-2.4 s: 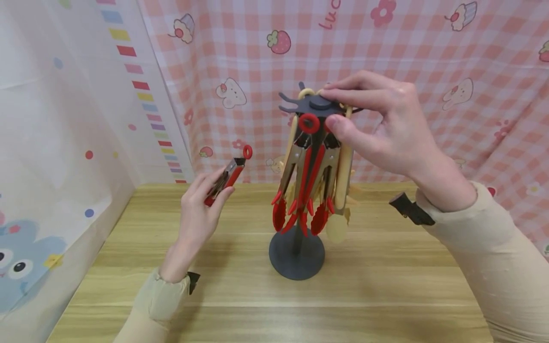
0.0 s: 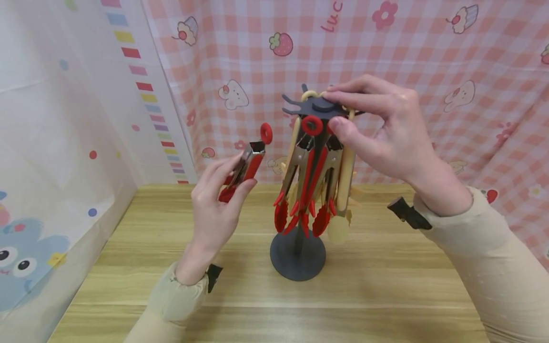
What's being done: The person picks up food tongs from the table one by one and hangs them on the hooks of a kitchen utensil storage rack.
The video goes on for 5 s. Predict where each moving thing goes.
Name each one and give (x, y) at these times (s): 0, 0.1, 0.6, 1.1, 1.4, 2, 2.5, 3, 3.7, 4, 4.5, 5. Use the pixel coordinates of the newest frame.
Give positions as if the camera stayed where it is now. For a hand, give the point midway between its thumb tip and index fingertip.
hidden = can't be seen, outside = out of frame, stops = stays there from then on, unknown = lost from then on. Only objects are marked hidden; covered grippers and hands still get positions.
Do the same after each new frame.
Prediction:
red and steel food tongs: (243, 172) (245, 170) (253, 163) (255, 160) (257, 159) (263, 159) (267, 160) (271, 162) (278, 165) (280, 166) stops
left hand: (251, 167) (254, 165) (259, 160) (262, 156) (264, 155) (268, 155) (271, 157) (275, 157) (281, 157) stops

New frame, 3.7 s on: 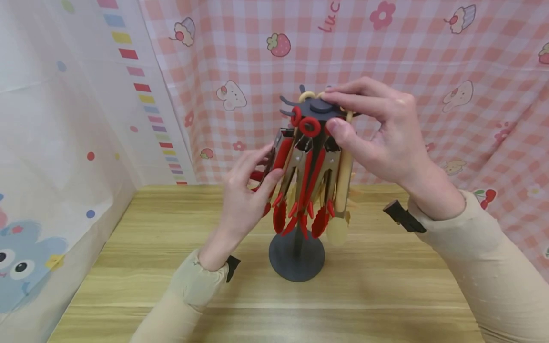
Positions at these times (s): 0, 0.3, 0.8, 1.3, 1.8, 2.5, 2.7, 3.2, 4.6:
left hand: (279, 158) (280, 159) (280, 160) (280, 161) (280, 161) (279, 161) (279, 161) (278, 161) (261, 155)
right hand: (325, 112) (325, 112) (325, 114) (324, 113) (325, 112) (325, 112) (324, 112) (322, 114) (346, 103)

